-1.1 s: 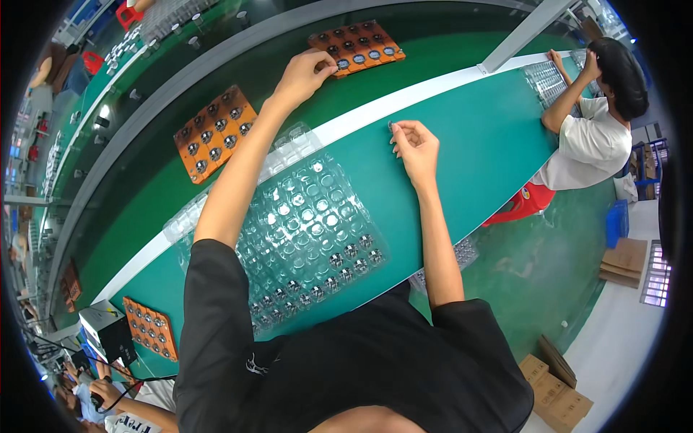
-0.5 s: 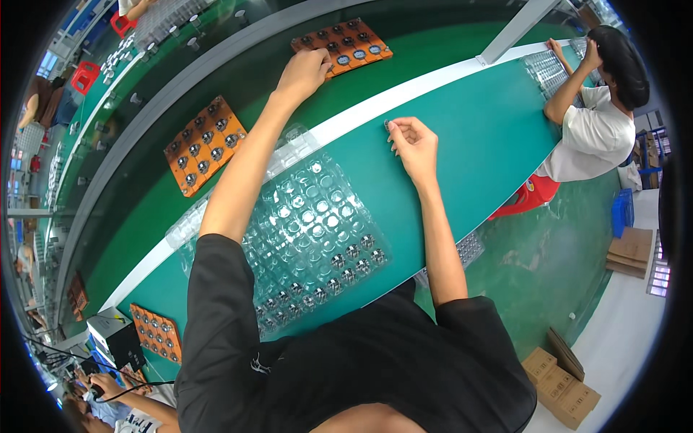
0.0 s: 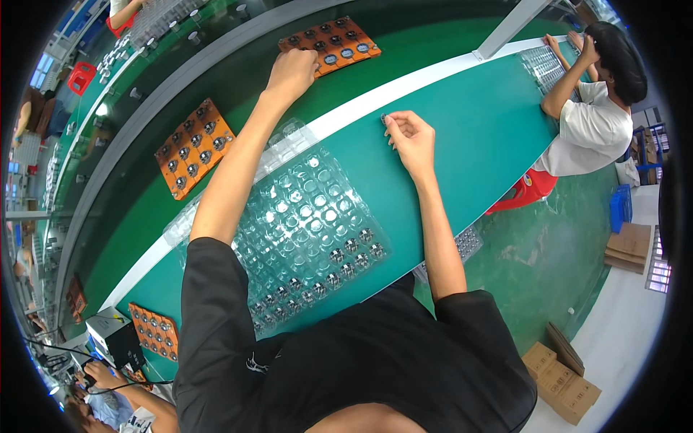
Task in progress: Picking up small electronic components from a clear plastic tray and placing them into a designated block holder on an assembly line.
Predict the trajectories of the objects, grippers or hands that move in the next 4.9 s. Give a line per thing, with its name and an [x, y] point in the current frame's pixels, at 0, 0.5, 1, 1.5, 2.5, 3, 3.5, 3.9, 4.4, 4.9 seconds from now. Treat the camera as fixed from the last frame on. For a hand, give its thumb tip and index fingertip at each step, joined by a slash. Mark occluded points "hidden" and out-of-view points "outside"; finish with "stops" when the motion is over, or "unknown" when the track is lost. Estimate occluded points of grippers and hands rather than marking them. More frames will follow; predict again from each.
small round metal component: [316, 65] [308, 68] [300, 75] stops
small round metal component: [384, 119] [345, 85] [313, 67] [303, 72] [263, 97] stops
small round metal component: [295, 284] [295, 284] [295, 284] [295, 284] [267, 173] [256, 107] [279, 87] [271, 91] [259, 98] [246, 107]
small round metal component: [337, 255] [337, 255] [337, 255] [337, 255] [336, 255] [370, 124] stops
left hand: [316, 65]/[312, 64] [306, 65]/[301, 66] [151, 215]/[161, 205] [163, 277]/[172, 268] [297, 286]/[292, 283] [255, 104]/[256, 101] [280, 85]/[277, 83] [271, 91]/[266, 89] [263, 97]/[261, 97] [250, 102]/[249, 101]
right hand: [386, 119]/[386, 121] [351, 84]/[351, 85] [320, 63]/[321, 62] [309, 69]/[308, 67] [348, 258]/[342, 252] [373, 122]/[377, 123] [368, 126]/[371, 124] stops

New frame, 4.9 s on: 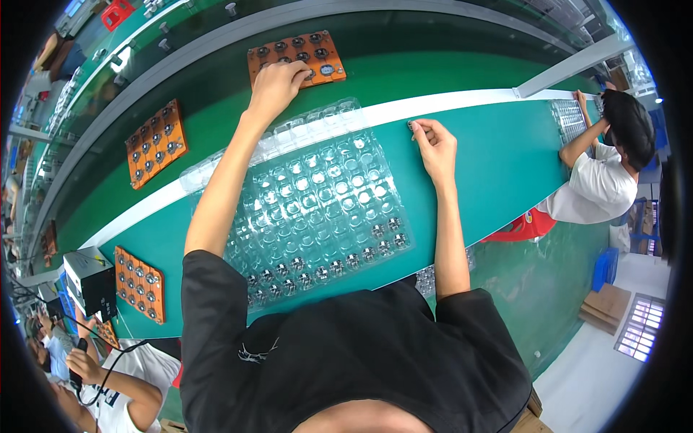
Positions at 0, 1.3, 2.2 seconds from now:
small round metal component: [310, 74] [245, 95] [245, 95]
small round metal component: [410, 126] [301, 76] [287, 80]
left hand: [308, 71]/[306, 70] [161, 162]/[169, 159] [168, 159]/[174, 157]
right hand: [414, 125]/[414, 124] [299, 74]/[303, 70] [375, 63]/[381, 76]

